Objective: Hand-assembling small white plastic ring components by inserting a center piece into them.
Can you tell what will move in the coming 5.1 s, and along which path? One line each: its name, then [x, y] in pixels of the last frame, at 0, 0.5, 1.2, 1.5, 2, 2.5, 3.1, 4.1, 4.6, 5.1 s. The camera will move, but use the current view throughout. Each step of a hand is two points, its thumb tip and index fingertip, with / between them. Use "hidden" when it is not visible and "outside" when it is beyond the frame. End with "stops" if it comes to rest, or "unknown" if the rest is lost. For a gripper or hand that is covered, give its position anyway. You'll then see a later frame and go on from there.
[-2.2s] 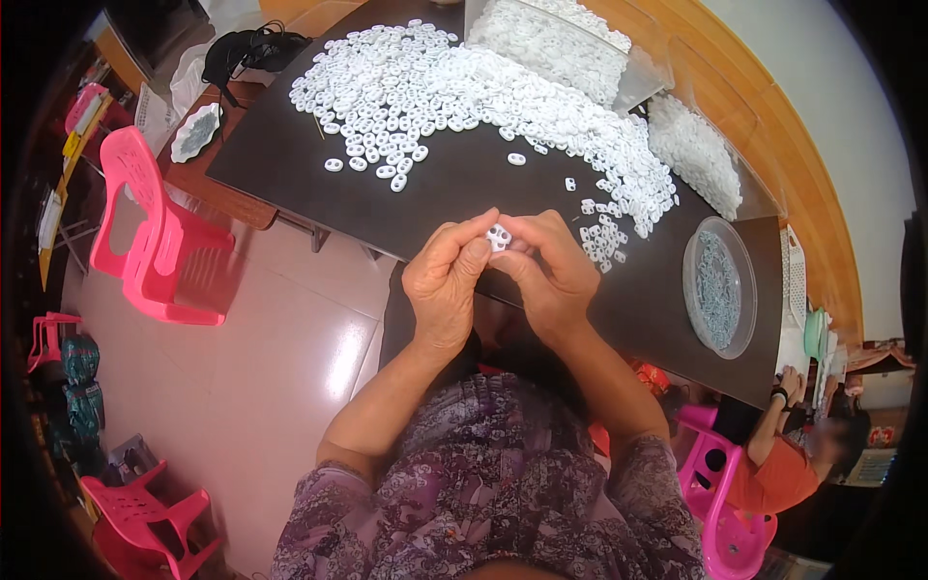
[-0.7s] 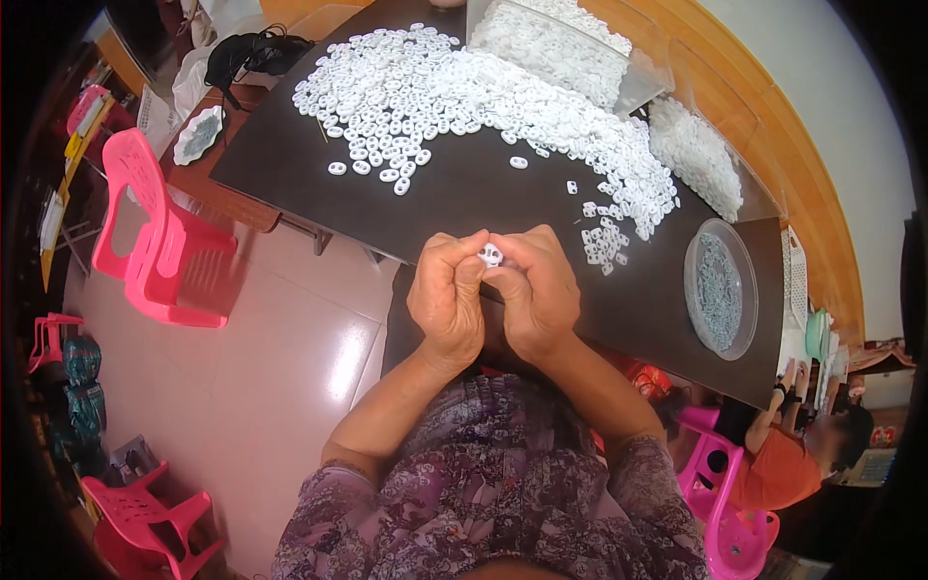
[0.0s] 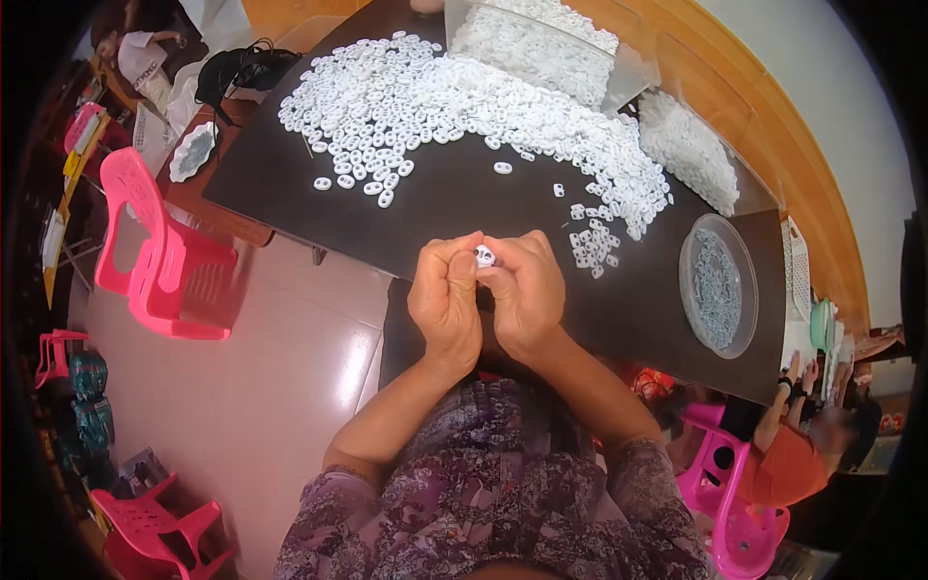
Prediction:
white oval plastic ring with center piece: [484, 257] [478, 269] [492, 252] [710, 162] hidden hidden hidden hidden hidden hidden
small white plastic center piece: [558, 190] [558, 190] [558, 190] [558, 190] hidden hidden [518, 239] [500, 238] [500, 235] [494, 245]
small metal pin: [564, 225] [564, 225] [564, 225] [564, 225] [567, 224] [570, 223] [532, 243] [530, 241] [518, 244] [504, 248]
left hand: [466, 252]/[475, 244] [461, 263]/[466, 253] [476, 244]/[486, 224] [482, 237]/[487, 221] [555, 195]/[555, 190] [556, 209]/[548, 199] [511, 238]/[514, 235] [500, 236]/[503, 237] [499, 236]/[495, 230] [491, 246]/[497, 241]
right hand: [477, 266]/[488, 245] [467, 276]/[483, 254] [500, 259]/[510, 242] [707, 169]/[707, 160] [690, 159]/[690, 149] [586, 220]/[579, 214] [548, 245]/[543, 240] [543, 243]/[547, 240] [513, 251]/[517, 248] [521, 254]/[519, 247]

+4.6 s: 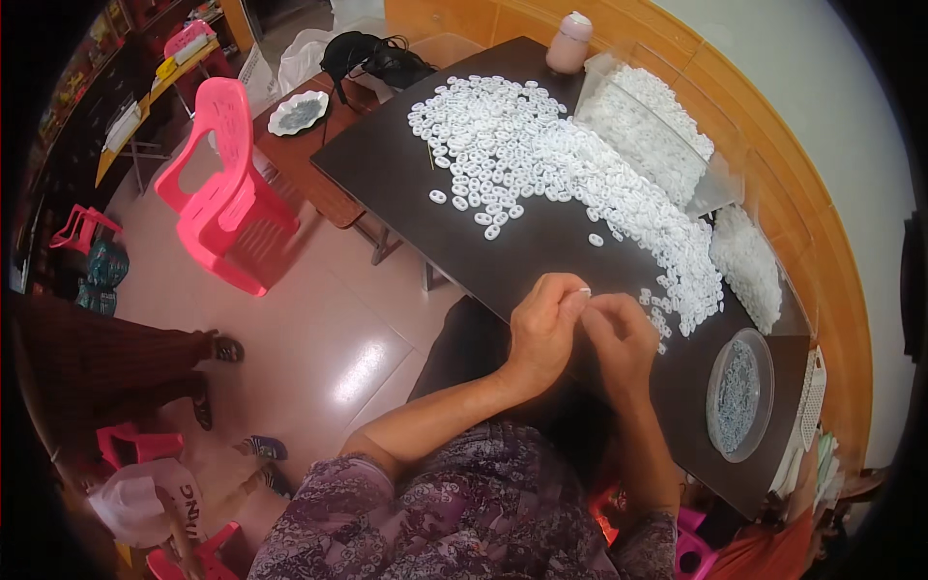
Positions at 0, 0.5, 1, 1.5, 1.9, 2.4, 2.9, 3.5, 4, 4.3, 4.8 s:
white oval plastic ring: [596, 239] [596, 239] [596, 239] [596, 239] [596, 239] [594, 244] [591, 286] [586, 292] [579, 294] [576, 299] [577, 303]
small white plastic center piece: [584, 293] [578, 300] [574, 305] [571, 301] [564, 289] [562, 284] [573, 291] [571, 300] [571, 304] [572, 306] [577, 312]
small metal pin: [594, 306] [585, 305] [580, 309] [577, 299] [574, 290] [572, 286] [582, 289] [580, 297] hidden hidden hidden
left hand: [581, 294]/[578, 288] [575, 300]/[579, 298] [573, 307]/[575, 304] [570, 303]/[571, 305] [564, 287]/[566, 288] [560, 281]/[564, 275] [571, 287]/[572, 282] [570, 298]/[570, 294] [569, 301]/[570, 296] [571, 305]/[574, 287] [575, 309]/[581, 285]
right hand: [588, 310]/[592, 309] [595, 315]/[594, 308] [583, 319]/[584, 311] [582, 309]/[577, 312] [606, 274]/[605, 267] [595, 249]/[597, 239] [600, 285]/[590, 285] [596, 292]/[589, 284] [590, 297]/[584, 286] [588, 303]/[580, 292] [587, 309]/[582, 295]

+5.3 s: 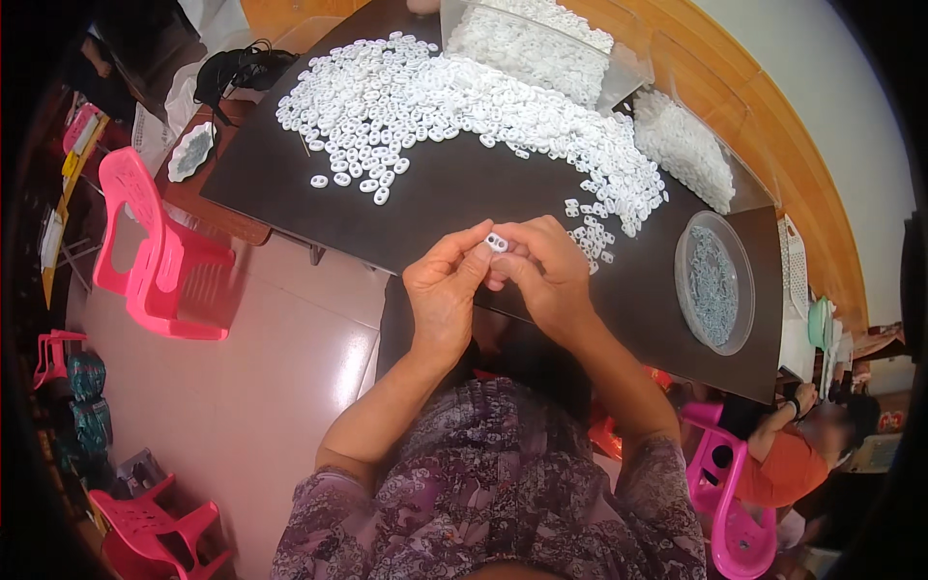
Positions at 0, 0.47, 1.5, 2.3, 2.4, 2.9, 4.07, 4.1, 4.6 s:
white oval plastic ring: [496, 242] [493, 239] [485, 259] [481, 266] [484, 267] [574, 240] hidden hidden hidden
small white plastic center piece: [494, 252] [493, 251] [488, 269] [483, 271] [484, 269] [569, 241] hidden hidden hidden
pile of white plastic rings: [471, 106] [471, 106] [471, 106] [471, 106] [471, 106] [471, 106] [486, 124] stops
left hand: [487, 247]/[492, 224] [479, 242]/[483, 225] [469, 260]/[471, 246] [464, 264]/[468, 256] [466, 261]/[471, 256] [502, 253]/[506, 232] [508, 105]/[488, 93] [514, 111]/[495, 98] [530, 133]/[504, 94]
right hand: [502, 261]/[501, 233] [498, 260]/[497, 229] [482, 276]/[491, 244] [475, 276]/[489, 252] [478, 275]/[490, 253] [583, 241]/[583, 230] [733, 133]/[732, 130] [733, 134]/[732, 130] [724, 135]/[726, 135]

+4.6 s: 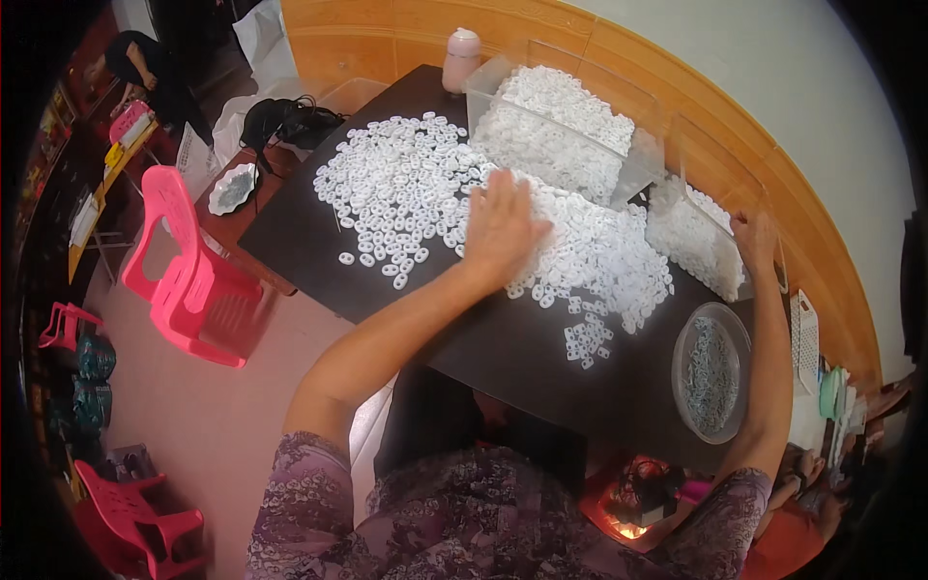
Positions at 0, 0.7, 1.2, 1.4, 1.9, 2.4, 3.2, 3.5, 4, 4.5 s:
pile of white plastic rings: [508, 217] [508, 223] [497, 214] [494, 213] [493, 214] [491, 215] stops
left hand: [543, 226]/[522, 187] [539, 245]/[514, 200] [538, 236]/[503, 201] [539, 234]/[500, 196] [539, 244]/[501, 210] [527, 220]/[480, 188] [523, 287]/[497, 240] [468, 261]/[436, 221] [498, 248]/[462, 222] [531, 315]/[504, 252]
right hand: [734, 219]/[736, 218] [729, 237]/[731, 231] [713, 269]/[714, 261] [705, 271]/[704, 263] [685, 276]/[684, 271] [675, 282]/[675, 276] [668, 292]/[667, 286] [648, 294]/[648, 287] [639, 297]/[637, 292] [637, 305]/[635, 300]

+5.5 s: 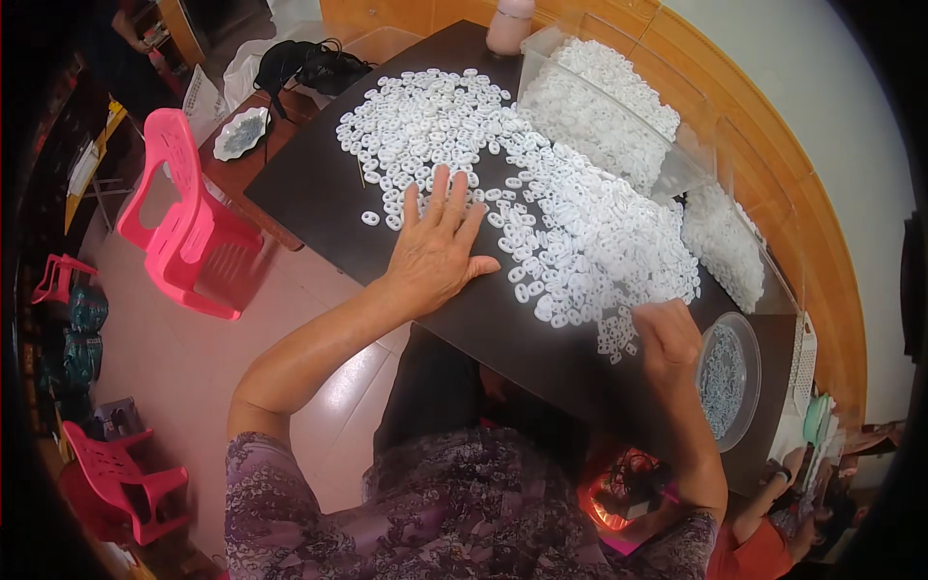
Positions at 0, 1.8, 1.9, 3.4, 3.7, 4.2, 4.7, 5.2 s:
left hand: [491, 265]/[471, 206] [513, 195]/[496, 152] [513, 194]/[496, 151] [559, 200]/[531, 168] [531, 182]/[519, 162] [481, 149]/[495, 143] [487, 188]/[514, 170] [508, 207]/[520, 189]

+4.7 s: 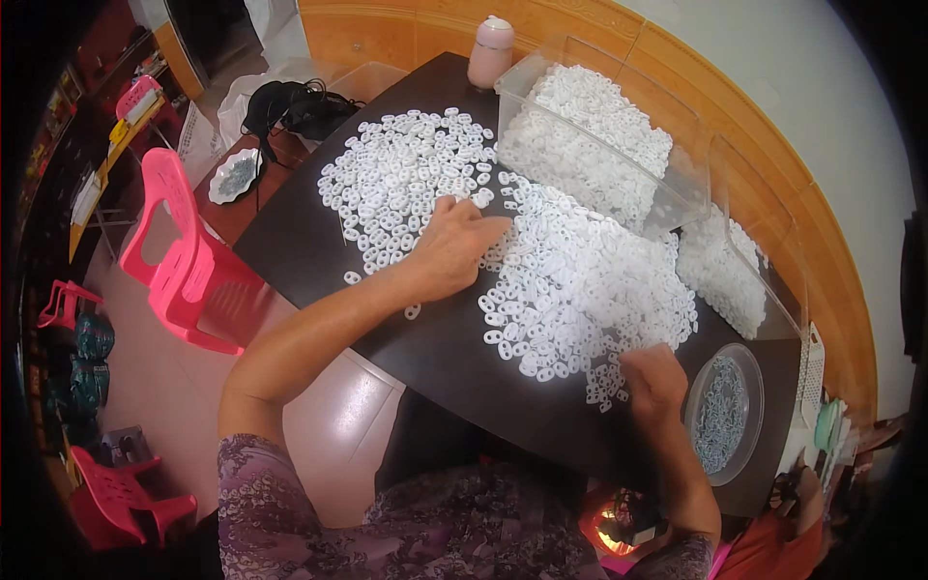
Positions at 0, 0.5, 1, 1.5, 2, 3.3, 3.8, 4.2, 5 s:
left hand: [469, 236]/[496, 217] [492, 254]/[504, 236] [553, 261]/[529, 234] [523, 215]/[508, 191] [500, 201]/[487, 178] [558, 293]/[533, 226] [577, 284]/[554, 226] [491, 249]/[488, 224] [502, 270]/[479, 226]
right hand: [628, 364]/[628, 357] [629, 367]/[629, 358] [627, 371]/[627, 363] [630, 372]/[630, 369] [629, 373]/[630, 371] [627, 375]/[627, 373] [621, 382]/[619, 379] stops

